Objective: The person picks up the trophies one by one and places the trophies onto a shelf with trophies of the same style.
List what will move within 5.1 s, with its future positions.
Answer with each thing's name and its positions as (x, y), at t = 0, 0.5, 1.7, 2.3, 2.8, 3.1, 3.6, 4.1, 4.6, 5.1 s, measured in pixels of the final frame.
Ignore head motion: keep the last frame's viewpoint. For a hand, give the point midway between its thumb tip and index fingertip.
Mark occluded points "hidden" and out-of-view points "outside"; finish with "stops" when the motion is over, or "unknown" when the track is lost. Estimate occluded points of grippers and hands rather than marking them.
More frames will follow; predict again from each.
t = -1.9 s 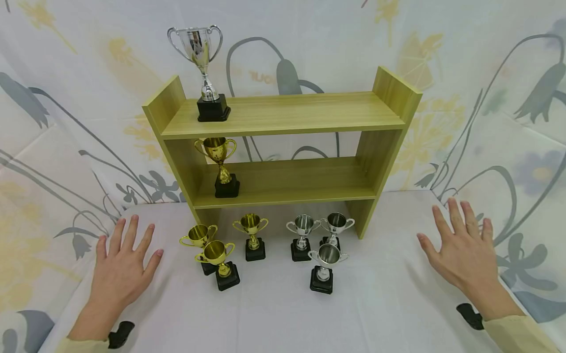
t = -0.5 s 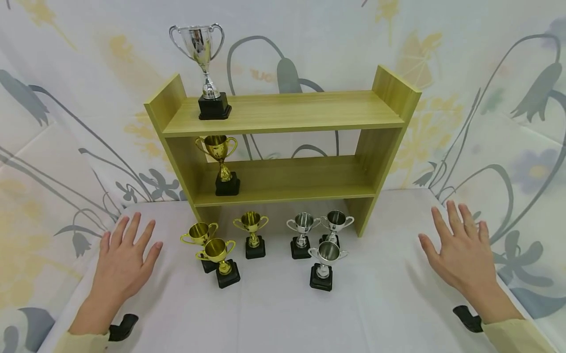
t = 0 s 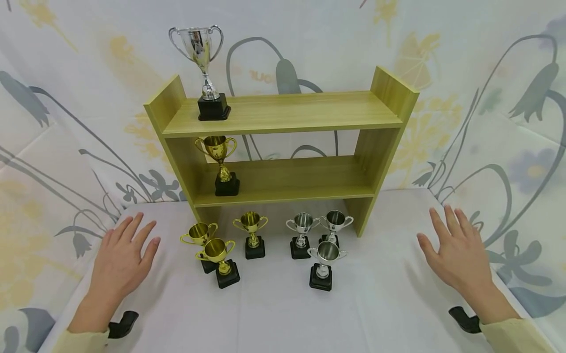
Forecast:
left hand: (160, 230) (153, 225) (174, 200) (193, 192) (196, 189) (196, 190) stops
right hand: (427, 221) (427, 225) (395, 237) (374, 246) (359, 251) (354, 255) (346, 261) (343, 261) (337, 261) (331, 263)

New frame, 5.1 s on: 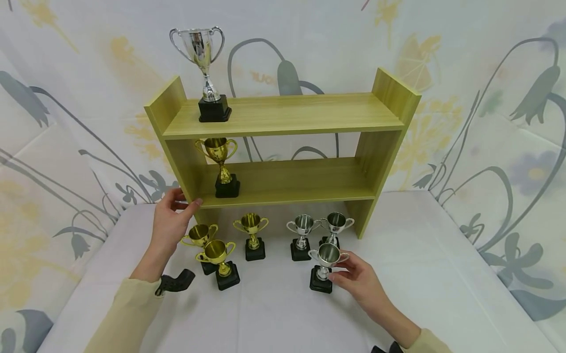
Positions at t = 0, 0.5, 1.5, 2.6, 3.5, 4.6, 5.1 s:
silver trophy with black base: (325, 268) (325, 268) (324, 268) (326, 266) (327, 258) (331, 233) (334, 225)
right hand: (331, 265) (327, 265) (327, 265) (329, 262) (332, 255) (336, 230) (338, 223)

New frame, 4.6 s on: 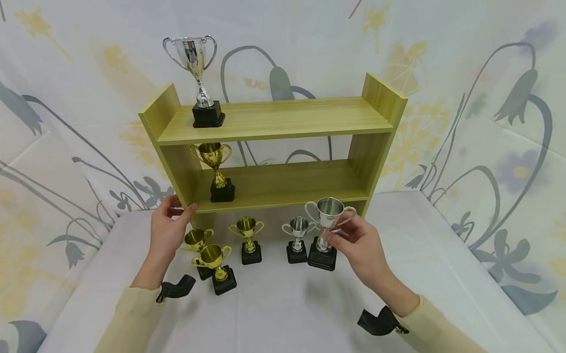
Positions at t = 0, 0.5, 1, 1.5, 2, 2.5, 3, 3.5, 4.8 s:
silver trophy with black base: (325, 233) (328, 226) (327, 216) (327, 209) (319, 199) (319, 189) (314, 174) (311, 159) (285, 119)
right hand: (330, 231) (332, 224) (331, 214) (329, 207) (322, 196) (324, 185) (319, 171) (316, 153) (288, 108)

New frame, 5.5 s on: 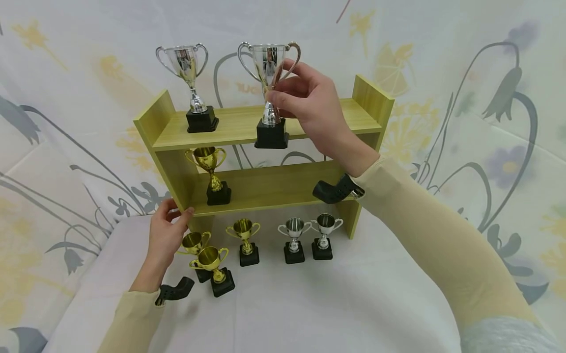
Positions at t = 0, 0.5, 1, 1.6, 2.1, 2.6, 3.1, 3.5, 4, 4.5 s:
silver trophy with black base: (270, 96) (263, 90) (259, 88) (253, 85) (246, 85) (239, 85) stops
right hand: (275, 85) (266, 78) (263, 77) (256, 73) (249, 72) (242, 73) (241, 74) (242, 72) (252, 73) (261, 76)

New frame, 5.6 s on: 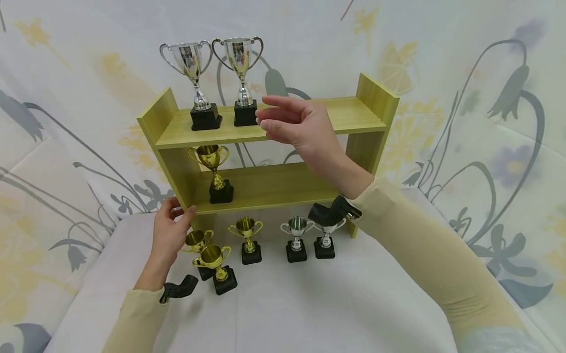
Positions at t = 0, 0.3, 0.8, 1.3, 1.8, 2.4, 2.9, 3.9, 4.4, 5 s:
right hand: (266, 112) (273, 123) (282, 139) (303, 153) (323, 173) (336, 192) (341, 203) (340, 220) (336, 227) (331, 236)

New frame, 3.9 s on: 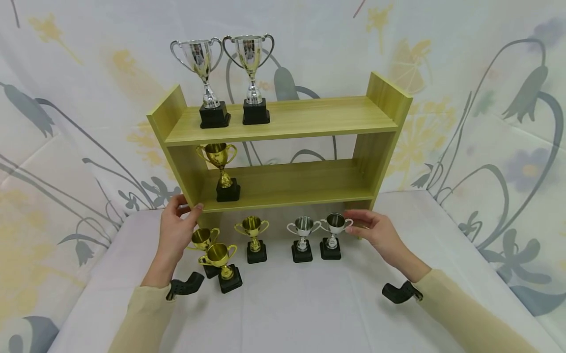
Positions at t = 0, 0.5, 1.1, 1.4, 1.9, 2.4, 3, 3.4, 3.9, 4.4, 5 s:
silver trophy with black base: (333, 236) (333, 236) (333, 236) (332, 236) (333, 237) (333, 236) (333, 236) (334, 237) (338, 235) (341, 233) (344, 233)
right hand: (347, 221) (343, 228) (338, 238) (336, 238) (335, 237) (335, 237) (335, 237) (337, 237) (340, 235) (343, 233) (347, 234)

